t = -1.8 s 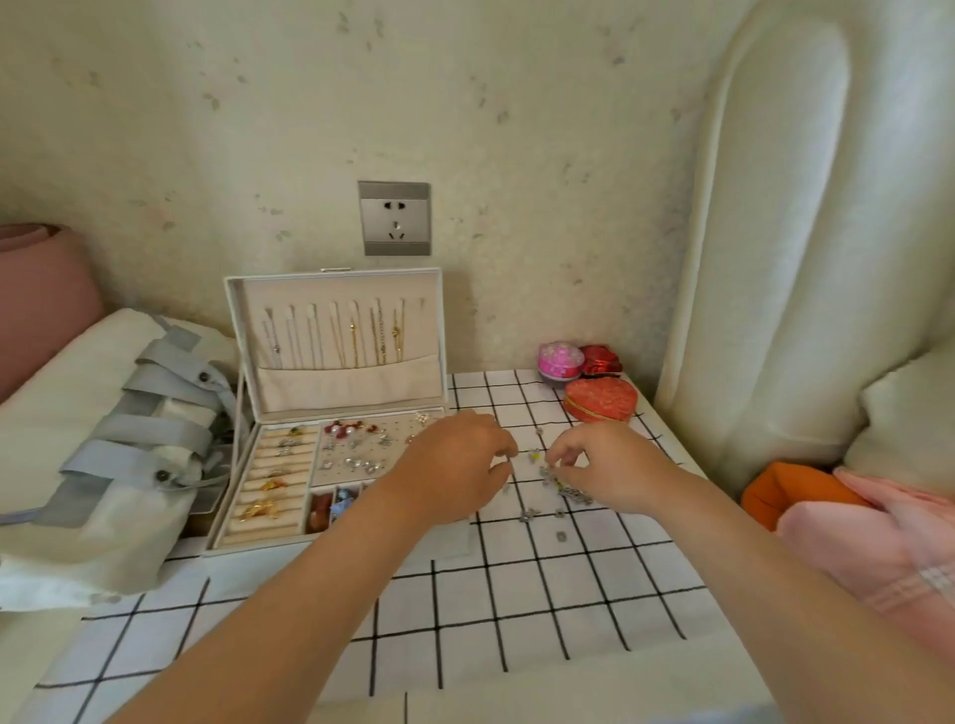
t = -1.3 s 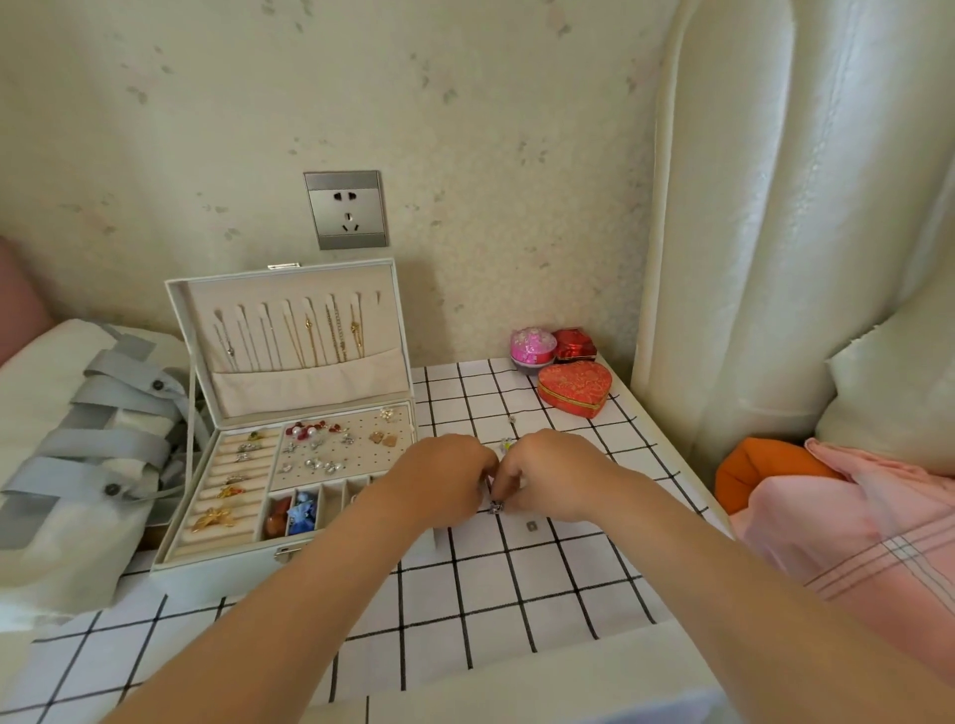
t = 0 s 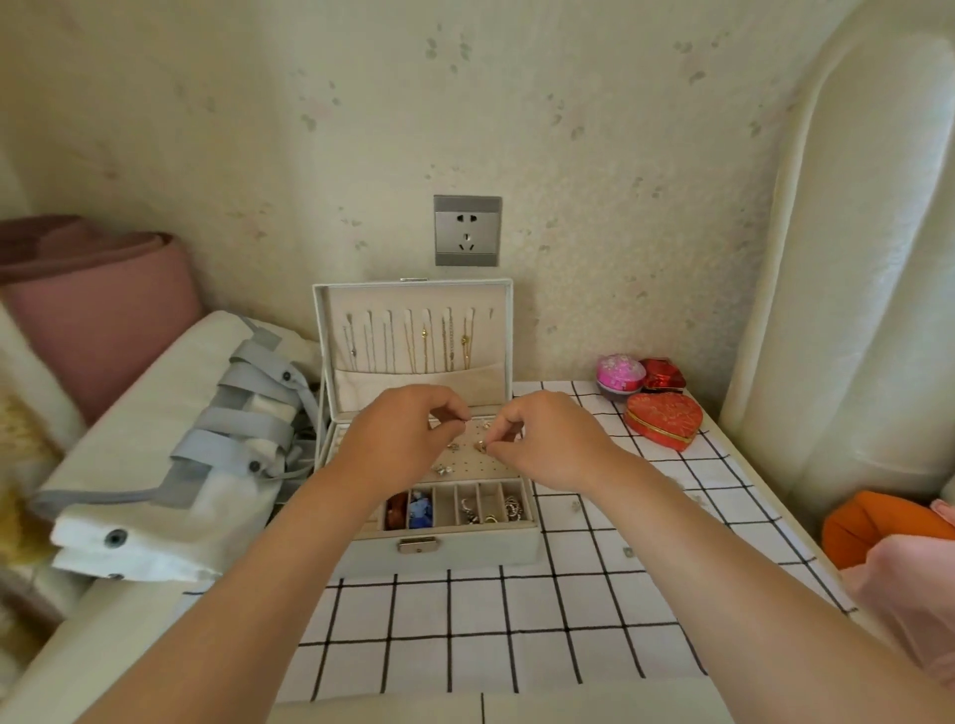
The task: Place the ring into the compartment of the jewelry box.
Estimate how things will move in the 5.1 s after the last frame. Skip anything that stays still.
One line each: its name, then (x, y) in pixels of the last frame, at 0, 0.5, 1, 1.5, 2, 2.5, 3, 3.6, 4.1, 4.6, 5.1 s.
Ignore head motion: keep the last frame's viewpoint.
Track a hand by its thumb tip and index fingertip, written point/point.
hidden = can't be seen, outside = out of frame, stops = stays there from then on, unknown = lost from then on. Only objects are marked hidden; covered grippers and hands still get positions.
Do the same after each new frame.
small silver earring: (482, 445) (444, 459) (426, 423) (406, 383) (437, 406) (472, 419) (442, 449) (441, 456) (431, 410) (413, 393) (400, 397)
left hand: (465, 422)/(473, 416) (389, 408)/(396, 401) (399, 385)/(399, 383) (399, 385)/(406, 379) (430, 410)/(438, 411) (463, 449)/(467, 450) (404, 392)/(407, 394) (425, 417)/(431, 419) (425, 410)/(436, 419) (408, 386)/(418, 399) (399, 401)/(408, 407)
right hand: (487, 445)/(487, 449) (454, 451)/(439, 456) (398, 391)/(393, 377) (411, 387)/(408, 376) (437, 403)/(434, 396) (470, 421)/(468, 418) (442, 450)/(439, 449) (440, 454)/(438, 457) (433, 421)/(423, 398) (416, 401)/(407, 387) (406, 395)/(399, 391)

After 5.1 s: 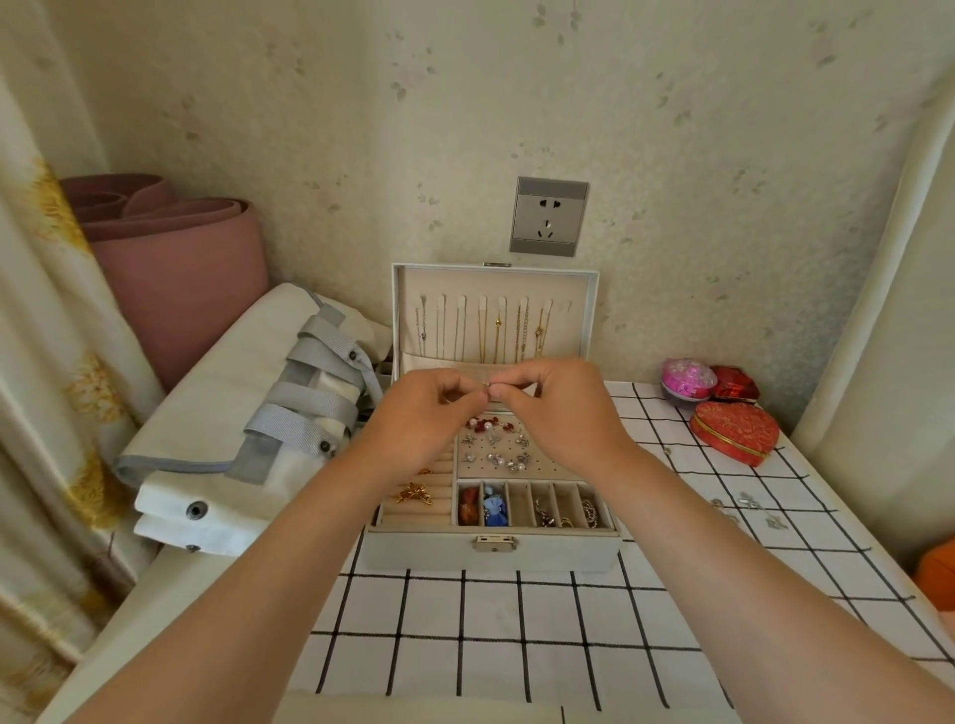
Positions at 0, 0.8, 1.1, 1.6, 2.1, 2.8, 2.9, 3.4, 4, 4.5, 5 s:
small silver earring: (486, 388) (470, 438) (475, 438) hidden hidden hidden hidden hidden hidden hidden hidden
small silver stud earring: hidden hidden hidden hidden hidden hidden hidden hidden hidden (715, 505) (687, 463)
left hand: (485, 392)/(495, 399) (464, 442)/(478, 428) (463, 444)/(483, 427) (514, 433)/(524, 399) (657, 472)/(673, 473) (672, 509)/(681, 517) (687, 508)/(696, 509) (709, 511)/(714, 509) (689, 512)/(695, 514) (693, 501)/(696, 504) (658, 441)/(667, 437)
right hand: (493, 386)/(485, 381) (480, 442)/(470, 445) (486, 438)/(479, 449) (546, 417)/(535, 404) (706, 486)/(689, 477) (732, 501)/(715, 498) (728, 514)/(714, 508) (730, 531)/(719, 531) (708, 517)/(697, 514) (718, 498)/(718, 505) (688, 452)/(686, 464)

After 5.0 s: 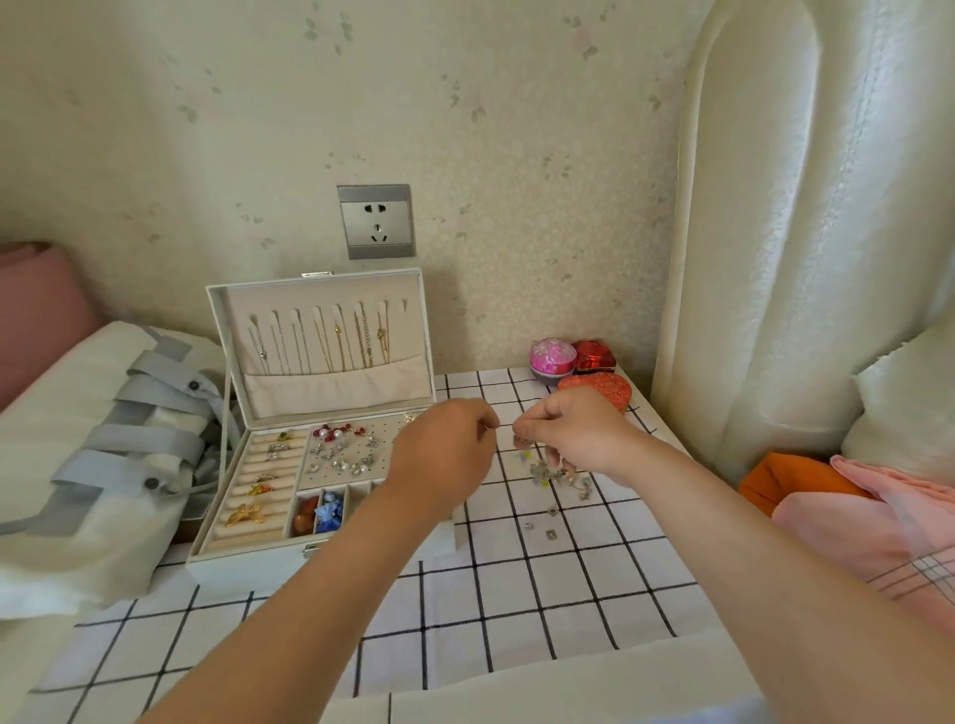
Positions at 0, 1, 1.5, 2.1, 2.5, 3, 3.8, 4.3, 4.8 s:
small silver stud earring: (516, 437) (355, 444) (335, 422) (309, 394) (312, 394) (387, 415) (367, 449) (366, 461) (356, 427)
left hand: (486, 421)/(498, 416) (304, 422)/(303, 416) (308, 395)/(305, 391) (305, 390)/(310, 387) (312, 394)/(314, 405) (380, 454)/(381, 446) (335, 400)/(332, 406) (328, 409)/(330, 405) (337, 382)/(343, 390)
right hand: (516, 426)/(516, 439) (359, 443)/(354, 446) (315, 395)/(312, 389) (316, 386)/(308, 381) (312, 402)/(315, 386) (386, 409)/(380, 401) (368, 451)/(367, 444) (368, 465)/(370, 463) (328, 412)/(331, 400)

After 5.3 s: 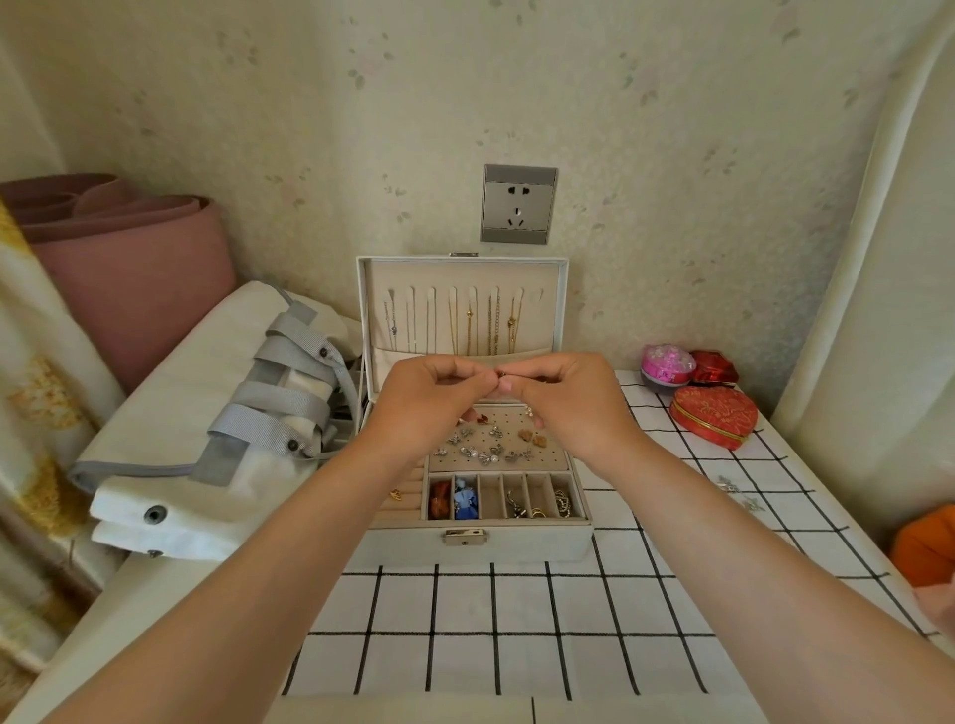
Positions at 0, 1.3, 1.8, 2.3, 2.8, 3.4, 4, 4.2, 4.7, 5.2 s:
small silver stud earring: (498, 379) (521, 435) (522, 434) (497, 399) (470, 361) (455, 407) (441, 448) (446, 453) hidden hidden
left hand: (492, 373)/(496, 371) (504, 441)/(519, 426) (481, 405)/(502, 389) (477, 374)/(482, 365) (459, 356)/(470, 354) (462, 389)/(469, 391) (436, 449)/(452, 438) (436, 451)/(454, 443) (444, 444)/(458, 432) (593, 441)/(606, 426)
right hand: (503, 379)/(496, 366) (531, 431)/(518, 433) (519, 427)/(515, 431) (482, 365)/(483, 358) (479, 360)/(467, 353) (468, 389)/(468, 374) (444, 450)/(445, 457) (449, 452)/(449, 466) (456, 451)/(449, 446) (661, 449)/(653, 442)

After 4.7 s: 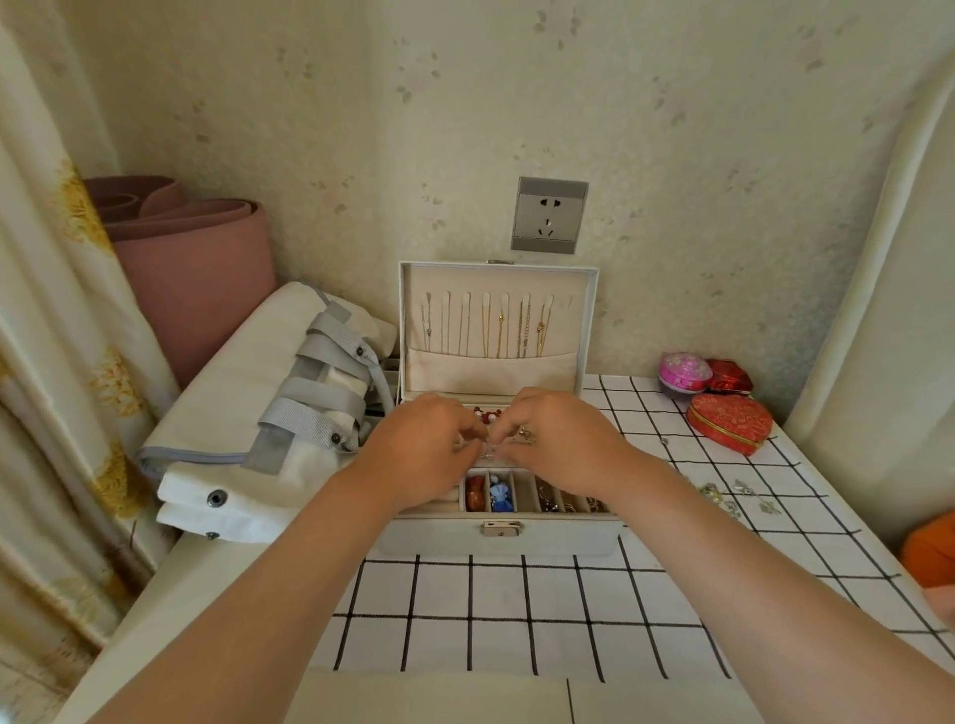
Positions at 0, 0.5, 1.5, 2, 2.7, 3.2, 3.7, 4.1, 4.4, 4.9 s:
thin silver ring: hidden hidden hidden (708, 443) (582, 433) (508, 434) (531, 448) (532, 468) (530, 490) hidden
left hand: (483, 440)/(495, 429) (626, 442)/(637, 428) (648, 475)/(663, 478) (663, 440)/(667, 452) (570, 428)/(574, 420) (508, 436)/(511, 426) (536, 441)/(529, 434) (531, 490)/(532, 484) stops
right hand: (495, 448)/(488, 442) (687, 452)/(681, 445) (691, 498)/(683, 495) (714, 426)/(702, 434) (594, 448)/(584, 430) (533, 495)/(503, 474) (522, 448)/(517, 436) (537, 466)/(530, 470) (531, 493)/(541, 493) (530, 473)/(558, 494)

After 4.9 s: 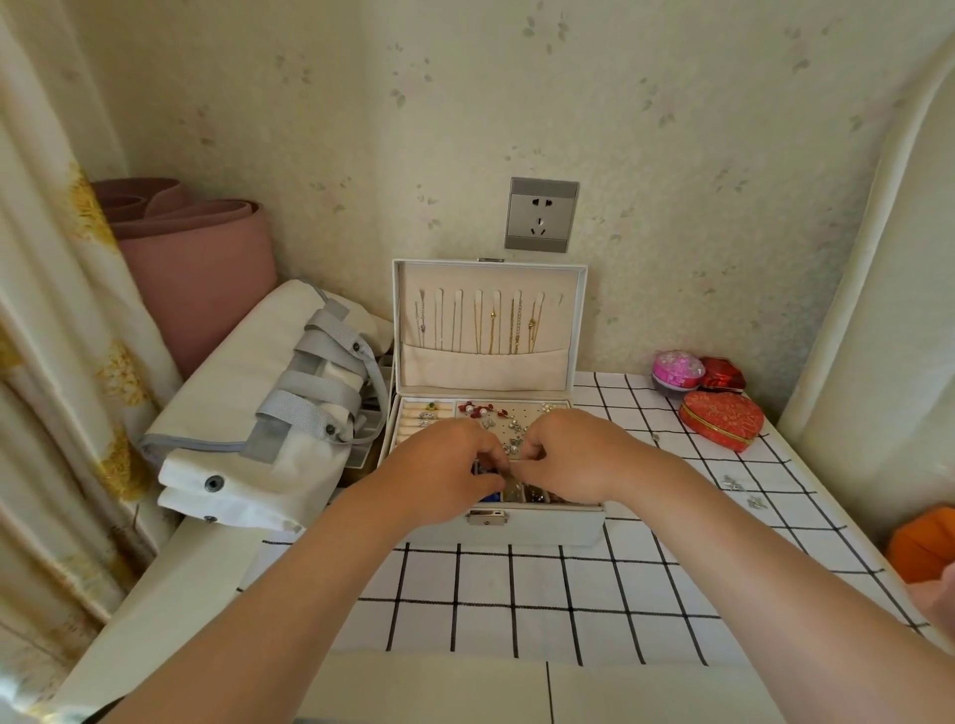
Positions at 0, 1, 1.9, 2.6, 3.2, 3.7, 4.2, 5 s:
square silver stud earring: (687, 545) (687, 545) hidden (681, 520) (597, 417) (535, 382) (520, 371) (543, 430)
left hand: (507, 479)/(516, 472) (581, 460)/(585, 438) (708, 507)/(698, 489) (664, 476)/(679, 477) (603, 425)/(611, 420) (530, 379)/(535, 384) (513, 368)/(519, 376) (525, 397)/(525, 399)
right hand: (513, 465)/(540, 485) (627, 446)/(619, 440) (691, 489)/(687, 495) (689, 515)/(683, 515) (597, 424)/(598, 414) (536, 382)/(529, 374) (529, 371)/(520, 359) (550, 435)/(552, 440)

